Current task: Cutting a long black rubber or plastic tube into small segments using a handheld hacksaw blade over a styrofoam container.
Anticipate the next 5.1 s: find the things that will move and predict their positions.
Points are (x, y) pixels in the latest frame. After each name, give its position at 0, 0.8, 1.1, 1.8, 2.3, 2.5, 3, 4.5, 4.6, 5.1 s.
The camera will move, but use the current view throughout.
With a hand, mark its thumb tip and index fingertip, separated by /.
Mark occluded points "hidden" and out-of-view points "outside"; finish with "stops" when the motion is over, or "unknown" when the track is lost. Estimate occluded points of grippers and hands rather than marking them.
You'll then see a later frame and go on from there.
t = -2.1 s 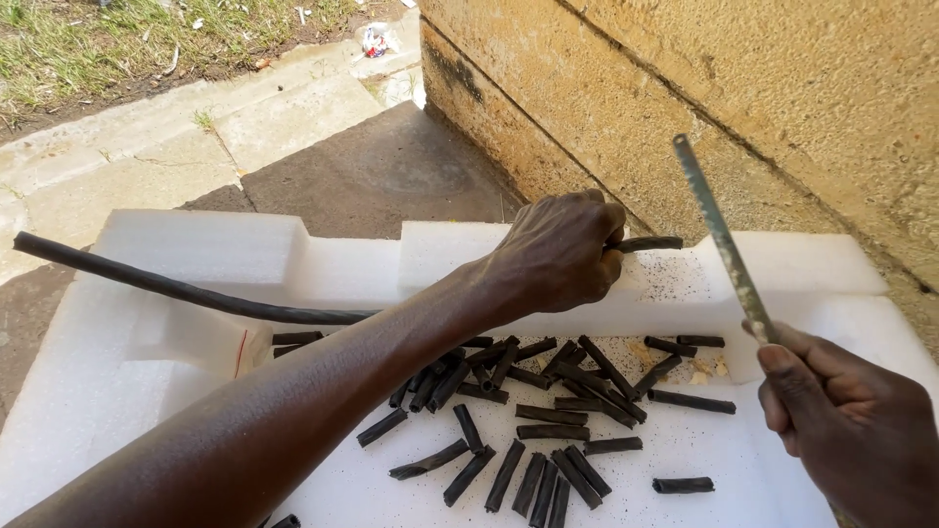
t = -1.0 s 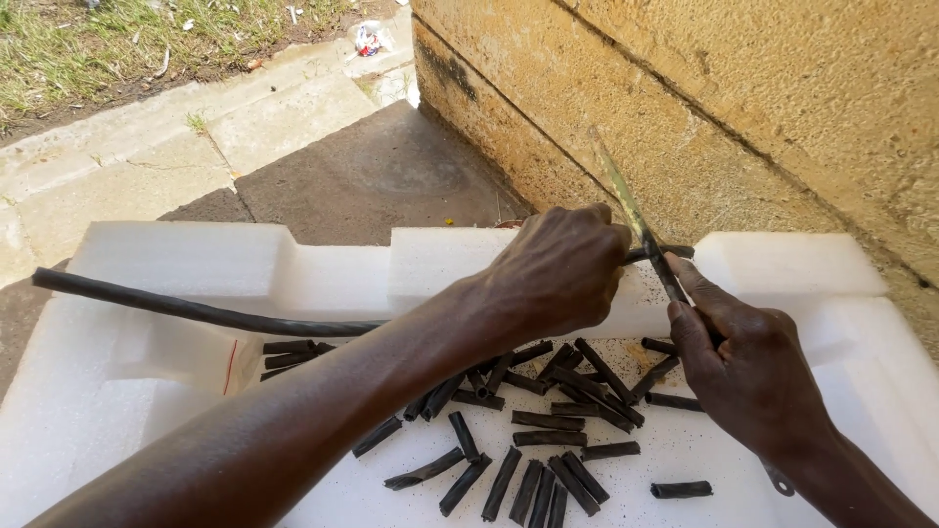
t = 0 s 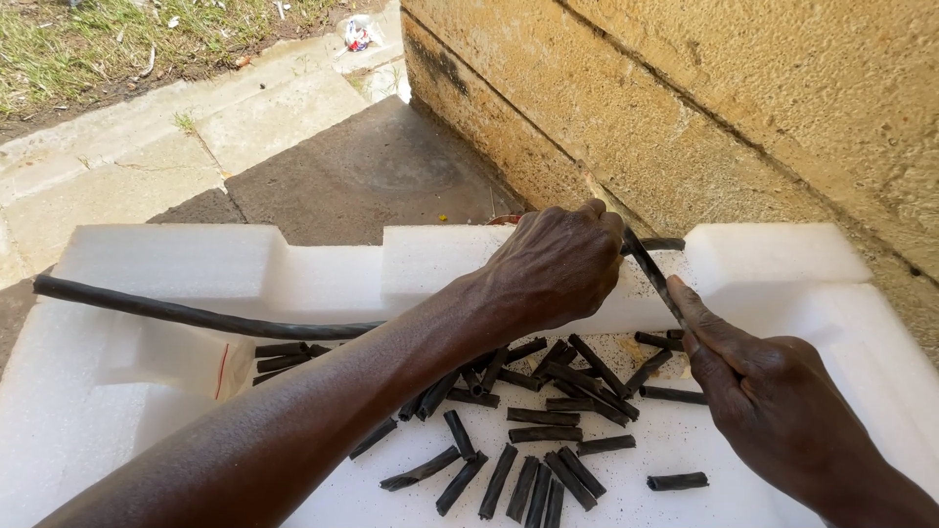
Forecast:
hacksaw blade: (678, 305) (646, 302) (654, 301) (655, 300) (657, 305) (663, 314) (646, 277) (641, 280) (661, 299) (636, 276)
left hand: (604, 255)/(596, 251) (604, 262)/(591, 257) (611, 253)/(592, 253) (616, 253)/(595, 248) (612, 251)/(593, 248) (617, 255)/(598, 246) (588, 252)/(592, 259) (588, 242)/(588, 257) (603, 241)/(590, 258) (585, 243)/(586, 259)
right hand: (699, 350)/(670, 281) (652, 327)/(639, 250) (661, 323)/(644, 250) (664, 323)/(645, 251) (668, 340)/(655, 265) (669, 341)/(658, 264) (668, 303)/(635, 237) (662, 313)/(635, 249) (695, 361)/(667, 295) (660, 318)/(634, 252)

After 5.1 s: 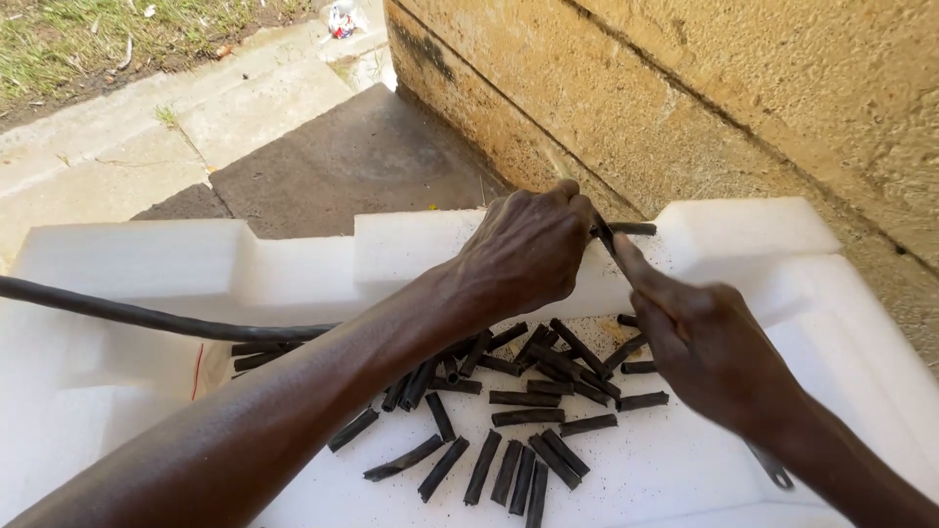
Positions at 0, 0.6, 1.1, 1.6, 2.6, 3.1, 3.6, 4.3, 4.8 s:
long black tube: (279, 334) (277, 335) (273, 331) (277, 338) (279, 340) (292, 329) (300, 317) (307, 314) (302, 328)
hacksaw blade: (616, 261) (619, 263) (607, 249) (598, 238) (645, 292) (651, 294) (657, 303) (638, 263) (619, 239)
left hand: (566, 229)/(567, 245) (566, 230)/(568, 247) (565, 234)/(572, 243) (559, 249)/(568, 256) (558, 246)/(571, 256) (588, 223)/(566, 258) (597, 224)/(575, 262) (577, 237)/(590, 252) (601, 243)/(601, 257)
right hand: (641, 303)/(613, 236) (646, 317)/(619, 247) (628, 278)/(602, 214) (625, 276)/(596, 216) (683, 354)/(654, 286) (660, 323)/(644, 252) (685, 359)/(662, 283) (660, 312)/(636, 241) (639, 275)/(614, 212)

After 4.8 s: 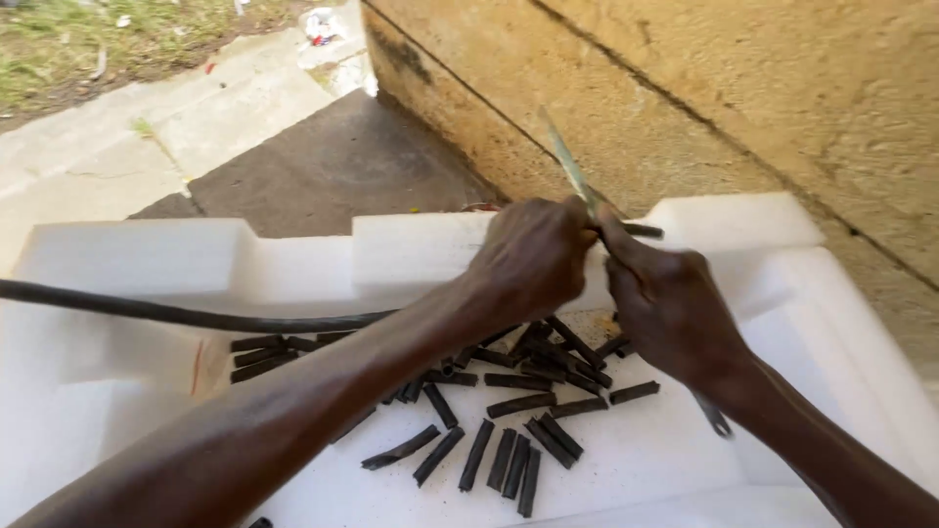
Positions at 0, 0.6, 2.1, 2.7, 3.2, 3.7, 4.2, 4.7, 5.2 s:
long black tube: (301, 326) (279, 335) (267, 322) (260, 350) (190, 380) (416, 342) (431, 349) (448, 339) (444, 345)
hacksaw blade: (599, 227) (601, 239) (636, 377) (636, 377) (626, 389) (623, 326) (619, 231) (595, 252) (598, 259)
left hand: (583, 234)/(584, 247) (573, 203)/(576, 214) (589, 204)/(578, 240) (533, 236)/(552, 245) (547, 225)/(567, 216) (571, 235)/(577, 245) (552, 229)/(559, 255) (554, 224)/(550, 241) (551, 230)/(546, 241)
right hand: (619, 261)/(594, 204) (611, 250)/(596, 192) (582, 236)/(555, 256) (612, 243)/(600, 225) (628, 403)/(626, 383) unknown

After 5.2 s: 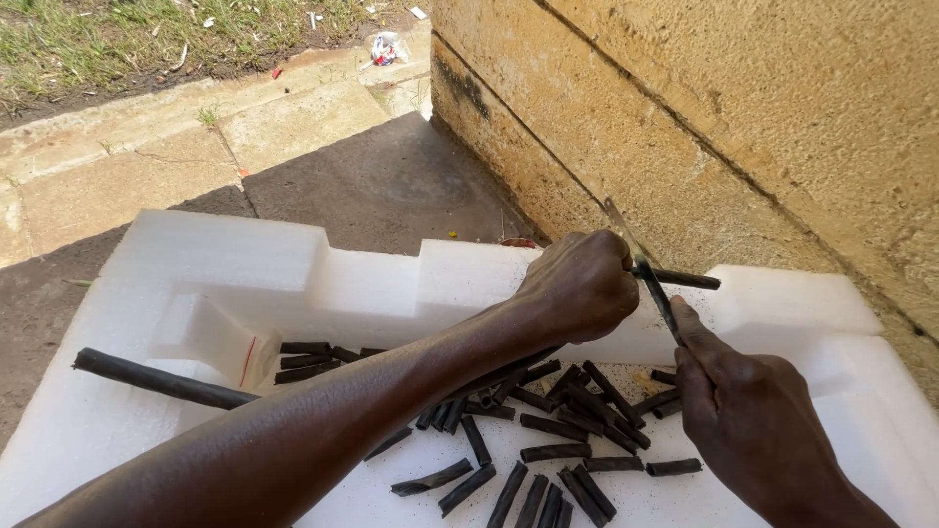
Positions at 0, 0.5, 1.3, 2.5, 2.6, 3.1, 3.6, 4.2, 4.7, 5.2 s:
long black tube: (491, 378) (480, 378) (478, 386) (457, 364) (458, 360) (462, 362) (447, 381) (458, 376) (463, 373) (453, 367)
hacksaw blade: (672, 323) (683, 338) (651, 298) (611, 463) stops
short black tube segment: hidden hidden hidden (673, 335) (670, 330) (699, 337) (692, 336) (684, 335) (709, 387) (685, 325)
left hand: (613, 282)/(610, 293) (615, 276)/(617, 307) (629, 273)/(626, 305) (645, 252)/(664, 265) (647, 257)/(664, 272) (645, 278)/(672, 284) (687, 294)/(620, 332) (683, 319)/(627, 341) (663, 332)/(636, 344) (664, 309)/(628, 325)
right hand: (686, 357)/(674, 295) (691, 373)/(674, 306) (660, 308)/(638, 263) (662, 275)/(631, 290) (664, 281)/(628, 295) (690, 276)/(653, 297) (651, 320)/(640, 301) (646, 342)/(669, 325) (657, 341)/(652, 380) (656, 324)/(673, 311)

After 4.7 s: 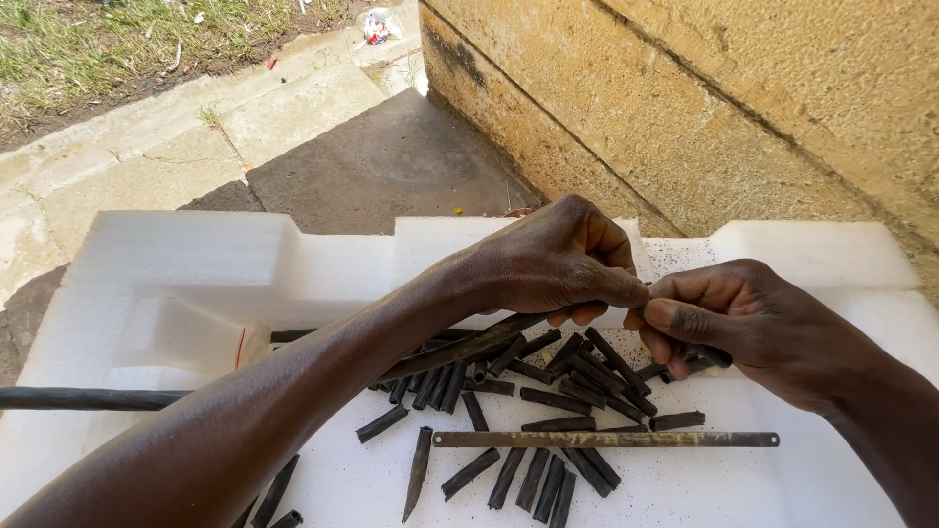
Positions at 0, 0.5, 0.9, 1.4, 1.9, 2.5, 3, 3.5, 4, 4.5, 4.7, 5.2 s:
long black tube: (440, 356) (429, 351) (431, 351) (445, 377) (466, 414) (452, 368) (448, 371) (449, 291) (662, 234) (655, 244) (647, 255) (664, 256)
short black tube segment: (704, 353) (675, 289) (681, 310) (729, 335) (804, 376) hidden hidden hidden hidden (779, 266) (769, 271) hidden
left hand: (645, 298)/(617, 314) (645, 274)/(608, 294) (649, 282)/(608, 307) (661, 321)/(611, 345) (717, 261)/(689, 306) (697, 231)/(653, 302) (718, 222)/(674, 305) (629, 232)/(589, 265) (605, 240)/(560, 255) (554, 252)/(570, 268) (561, 246)/(581, 270) (618, 240)/(615, 266)
right hand: (645, 309)/(644, 350) (644, 291)/(662, 275) (633, 305)/(619, 305) (621, 358)/(612, 361) (749, 266)/(725, 294) (675, 279)/(678, 229) (676, 280)/(680, 253) (719, 233)/(718, 242) (754, 228)/(753, 238) (719, 248)/(722, 217) (714, 254)/(708, 228) (704, 267)/(691, 245)

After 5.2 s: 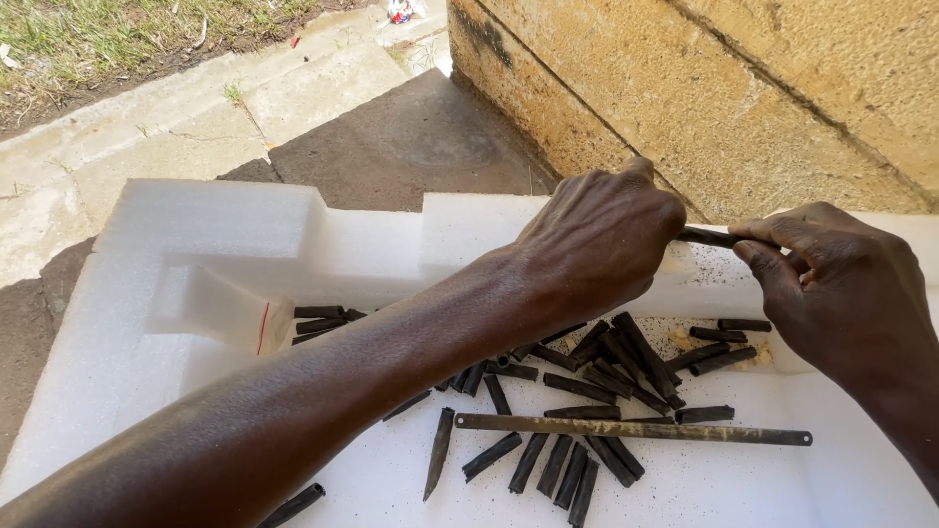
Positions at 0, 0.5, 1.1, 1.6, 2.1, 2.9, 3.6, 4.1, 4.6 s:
long black tube: (704, 236) (467, 278) (441, 267) (450, 269) (459, 282) (717, 227) (705, 226) (703, 219) (723, 219)
hacksaw blade: (631, 430) (631, 430) (631, 430) (631, 430) (631, 430) (633, 438) (909, 334) (835, 321) (720, 280)
left hand: (657, 217)/(651, 245) (670, 218)/(646, 252) (657, 216)/(635, 246) (663, 217)/(641, 240) (651, 229)/(650, 249) (646, 223)/(648, 237) (652, 231)/(669, 235) (645, 231)/(658, 241) (644, 235)/(647, 239)
right hand: (746, 250)/(732, 227) (806, 234)/(785, 229) (778, 235)/(766, 212) (755, 240)/(746, 220) unknown

